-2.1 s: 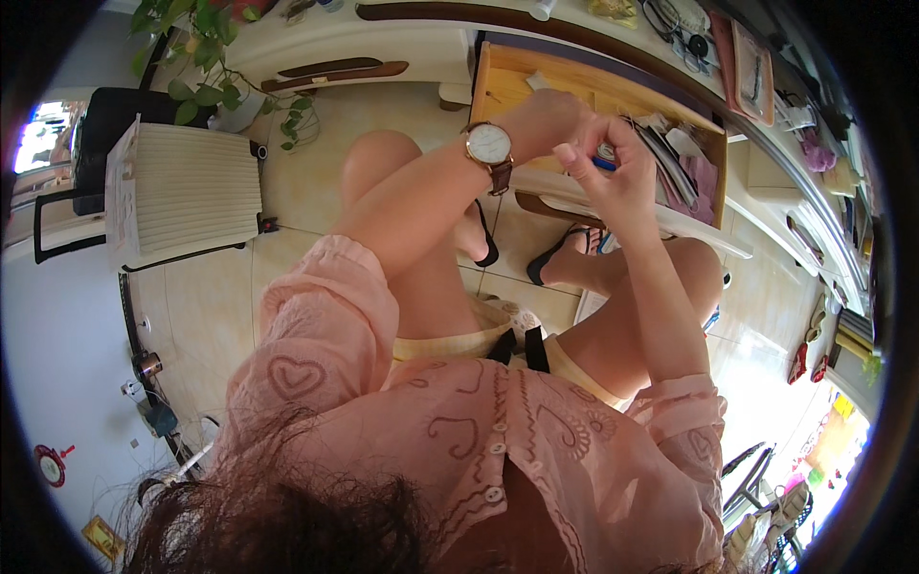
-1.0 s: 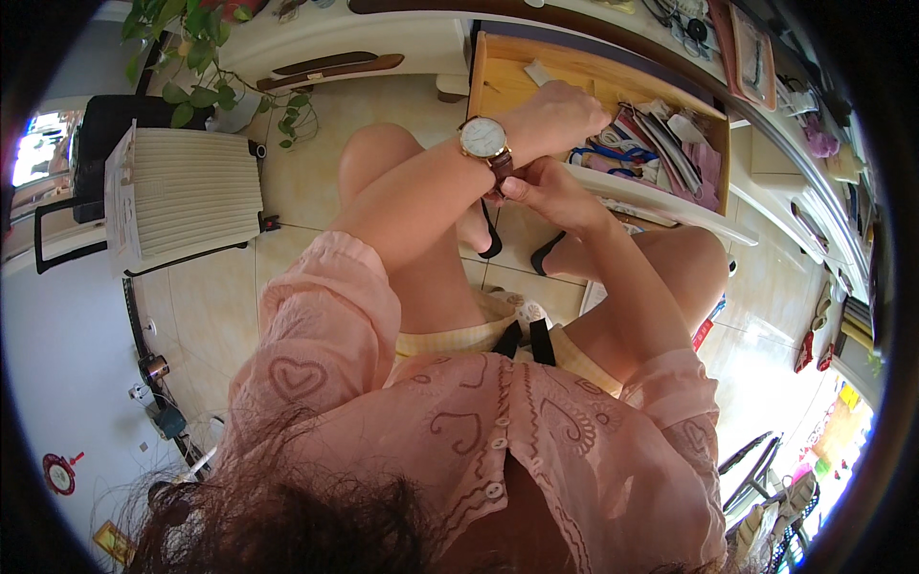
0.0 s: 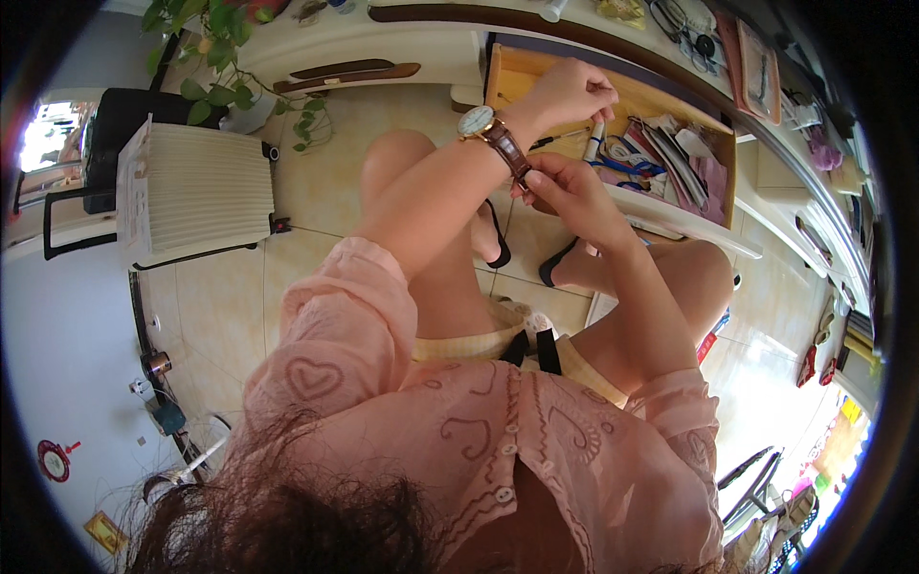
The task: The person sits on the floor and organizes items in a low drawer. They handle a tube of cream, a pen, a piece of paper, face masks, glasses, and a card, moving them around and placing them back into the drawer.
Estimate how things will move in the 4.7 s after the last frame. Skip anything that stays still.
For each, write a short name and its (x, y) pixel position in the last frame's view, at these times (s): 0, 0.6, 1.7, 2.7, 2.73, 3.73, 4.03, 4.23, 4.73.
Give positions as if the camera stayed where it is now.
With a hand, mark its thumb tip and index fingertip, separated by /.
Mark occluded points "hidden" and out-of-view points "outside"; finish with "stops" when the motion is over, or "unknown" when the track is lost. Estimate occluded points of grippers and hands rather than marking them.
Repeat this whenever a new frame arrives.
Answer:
wristwatch with brown strap: (485, 129) (504, 149) (510, 172) (512, 175) (510, 170) (489, 138) (663, 102) (754, 135) (737, 308)
left hand: (615, 97)/(612, 106) (601, 114)/(595, 112) (600, 141)/(599, 139) (602, 160)/(597, 156) (605, 164)/(600, 158) (614, 145)/(609, 146) (622, 148)/(625, 152) (647, 150)/(648, 151) (751, 290)/(747, 290)
right hand: (528, 174)/(514, 177) (524, 182)/(515, 186) (519, 197)/(507, 199) (517, 201)/(507, 202) (516, 199)/(506, 201) (547, 175)/(542, 166) (677, 133)/(661, 125) (759, 181)/(748, 164) (731, 328)/(730, 318)

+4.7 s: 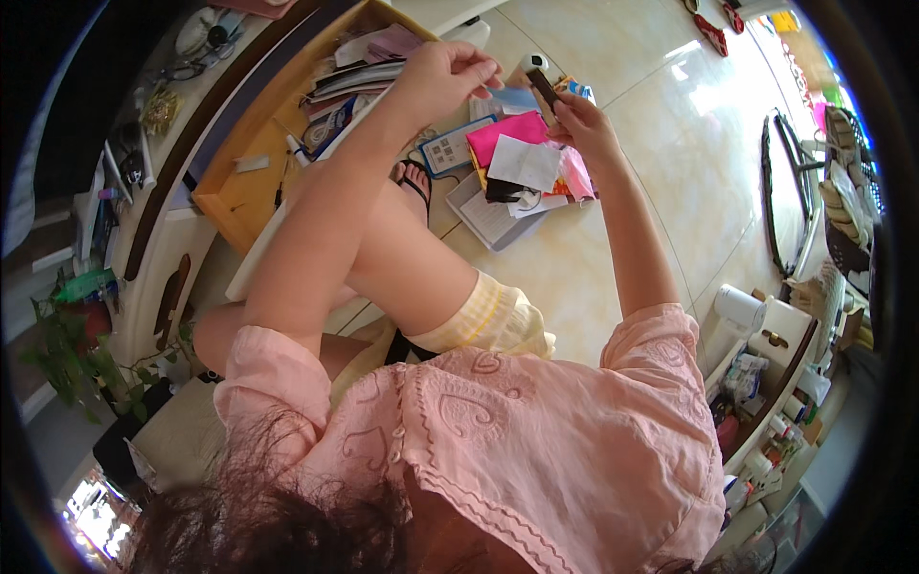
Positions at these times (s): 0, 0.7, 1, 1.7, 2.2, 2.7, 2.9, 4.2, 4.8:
wristwatch with brown strap: (541, 86) (552, 158) (546, 144) hidden hidden hidden hidden hidden hidden
white and blue cream tube: (297, 151) (297, 151) (297, 151) (297, 151) (304, 151) (268, 143) (263, 158) (230, 152) (232, 132)
left hand: (492, 69)/(496, 73) (505, 112)/(504, 113) (513, 117)/(510, 112) (270, 200)/(272, 201) (280, 218)/(279, 218) (271, 182)/(277, 182) (270, 172)/(282, 173) (218, 158)/(235, 158) (220, 152)/(235, 155)
right hand: (557, 105)/(550, 100) (569, 180)/(569, 178) (560, 145)/(561, 140) (324, 111)/(325, 110) (329, 173)/(327, 163) (279, 141)/(284, 124) (277, 146)/(278, 140) (263, 104)/(263, 103) (264, 84)/(265, 93)

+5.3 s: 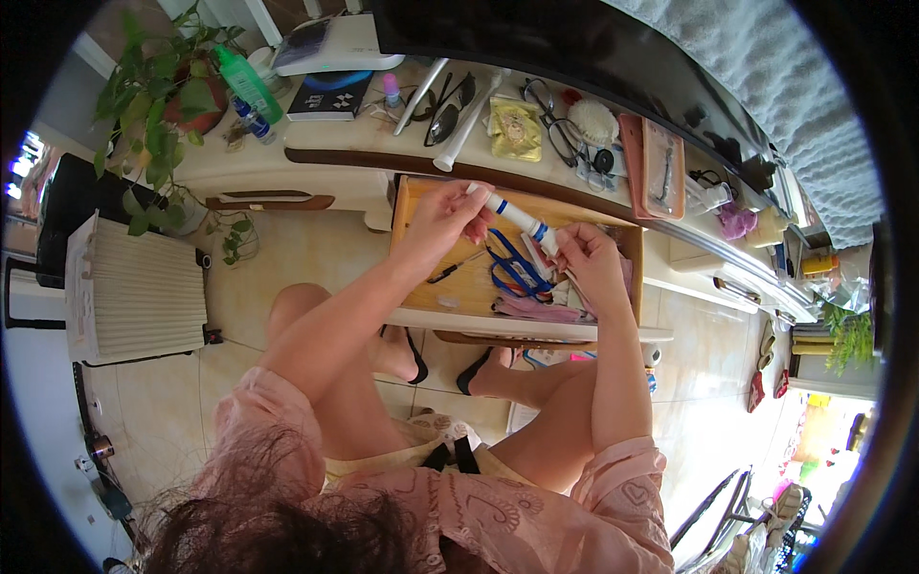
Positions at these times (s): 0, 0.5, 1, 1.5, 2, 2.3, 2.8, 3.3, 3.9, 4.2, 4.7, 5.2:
white and blue cream tube: (517, 217) (500, 120) (489, 114) (489, 133) stops
black and clear pen: (454, 267) (454, 267) (454, 267) (454, 267) (454, 267) (454, 267) (454, 267) (454, 267) (454, 267) (454, 267) (454, 267) (519, 254)
blue lanyard: (514, 267) (514, 267) (514, 267) (514, 267) (514, 267) (514, 267) (493, 253) (497, 265) (515, 287) stops
left hand: (481, 189)/(495, 200) (492, 206)/(505, 228) (470, 203)/(482, 221) (446, 196)/(454, 205) (447, 237)/(447, 243) (441, 293)/(439, 297) (447, 295)/(446, 296) (451, 275)/(450, 271) (431, 241)/(431, 240) (421, 230)/(420, 232) (410, 210)/(407, 216) (497, 252)/(498, 262)
right hand: (560, 233)/(554, 237) (518, 154)/(507, 162) (496, 157)/(497, 151) (527, 200)/(526, 203) (516, 275)/(515, 276) (518, 314)/(513, 313) (513, 275)/(514, 273) (502, 265)/(507, 259) (544, 273)/(550, 271) (490, 263)/(481, 255) (498, 258)/(491, 251) (552, 247)/(553, 240)

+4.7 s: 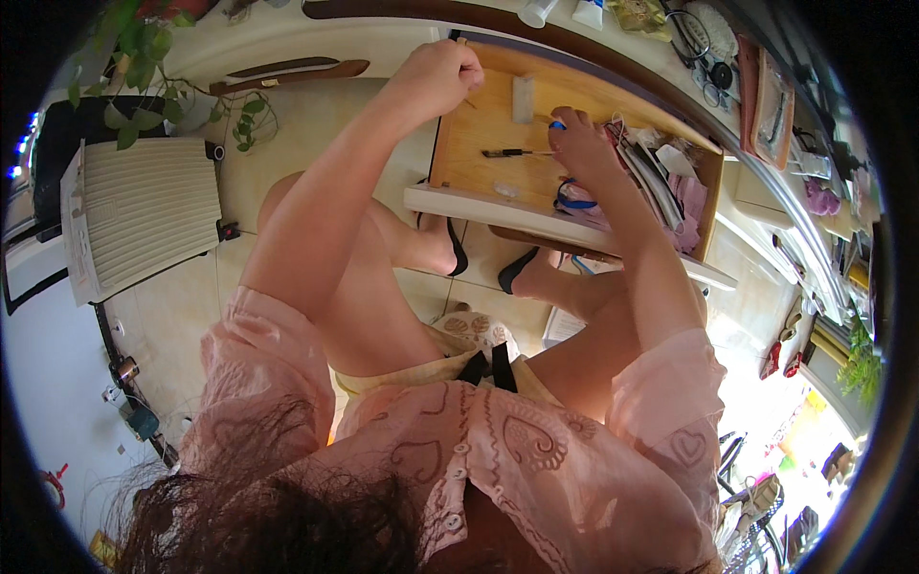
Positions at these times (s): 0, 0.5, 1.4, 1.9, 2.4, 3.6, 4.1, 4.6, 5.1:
black and clear pen: (517, 152) (612, 150) (642, 136) (661, 133) (658, 133) (703, 136) (726, 147) (762, 193) (714, 343)
left hand: (468, 77)/(463, 84) (581, 142)/(577, 154) (613, 151)/(607, 171) (623, 134)/(612, 155) (616, 125)/(607, 154) (611, 124)/(614, 119) (600, 118)/(606, 127) (587, 116)/(575, 138) (751, 285)/(734, 295)
right hand: (565, 147)/(558, 138) (646, 151)/(647, 143) (621, 130)/(606, 145) (634, 122)/(618, 152) (636, 117)/(607, 142) (714, 136)/(685, 115) (727, 138)/(707, 118) (751, 156)/(733, 134) (719, 331)/(715, 316)

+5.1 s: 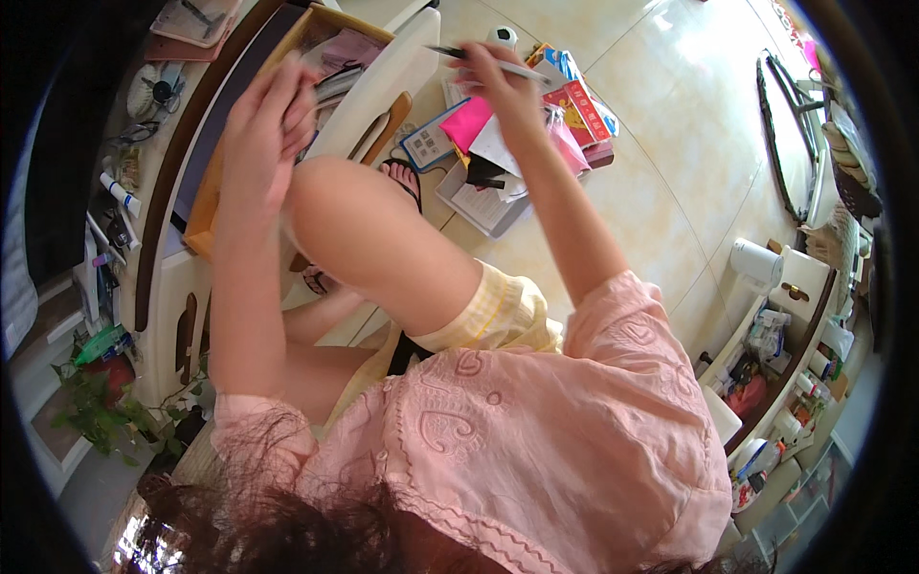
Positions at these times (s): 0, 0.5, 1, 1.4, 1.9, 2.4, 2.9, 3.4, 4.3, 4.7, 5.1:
black and clear pen: (487, 62) (521, 155) (524, 153) (522, 154) (525, 159) (436, 72) (413, 60) (399, 62) (430, 49) (422, 64) (462, 54)
white piece of paper: (492, 145) (492, 145) (492, 145) (497, 140) (491, 149) (314, 62) (327, 77) (332, 76) stops
left hand: (291, 66)/(318, 81) (441, 69)/(457, 80) (429, 77)/(445, 83) (430, 85)/(447, 85) (419, 62)/(428, 80) (362, 52)/(386, 71) (346, 91)/(349, 97) (350, 89)/(351, 95) stops
right hand: (477, 51)/(465, 49) (519, 176)/(514, 163) (525, 170)/(522, 166) (521, 171)/(519, 165) (528, 157)/(521, 150) (449, 79)/(414, 55) (387, 63)/(379, 59) (376, 65)/(380, 67) (400, 53)/(406, 54) (397, 64)/(399, 63) (436, 46)/(434, 51)

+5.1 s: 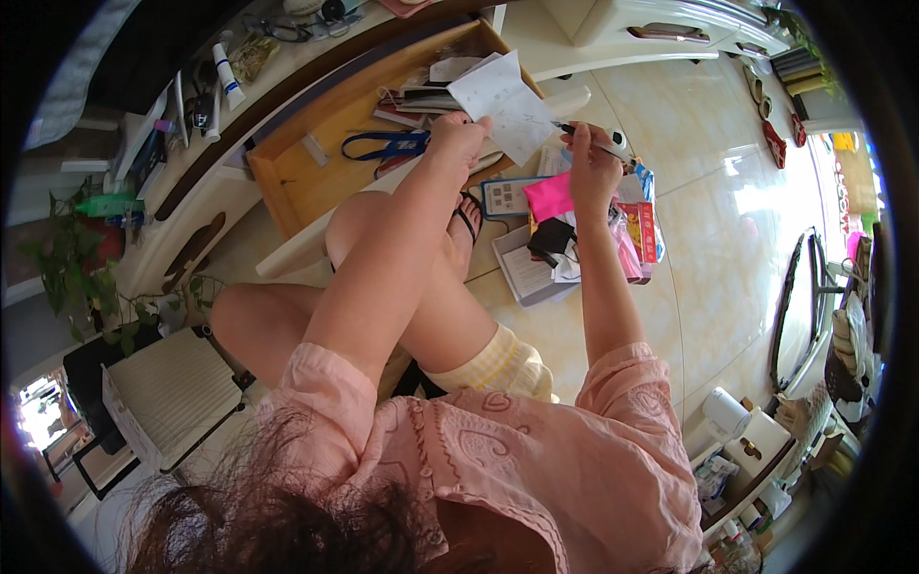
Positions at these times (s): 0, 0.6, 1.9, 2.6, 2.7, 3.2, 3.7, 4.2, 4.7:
black and clear pen: (595, 145) (657, 192) (339, 88) (340, 106) (337, 105) (324, 110) (221, 150) (141, 218) (152, 209)
white piece of paper: (503, 105) (582, 281) hidden hidden hidden hidden hidden hidden hidden
left hand: (495, 119)/(487, 127) (580, 178)/(567, 182) (298, 148)/(303, 143) (304, 151)/(310, 137) (301, 155)/(307, 136) (293, 167)/(295, 155) (213, 170)/(219, 159) (153, 233)/(169, 225) (166, 227)/(177, 224)
right hand: (580, 127)/(573, 128) (651, 173)/(634, 171) (339, 74)/(339, 87) (333, 94)/(340, 107) (334, 97)/(341, 109) (319, 105)/(330, 120) (220, 133)/(226, 139) (190, 211)/(196, 220) (155, 231)/(161, 231)

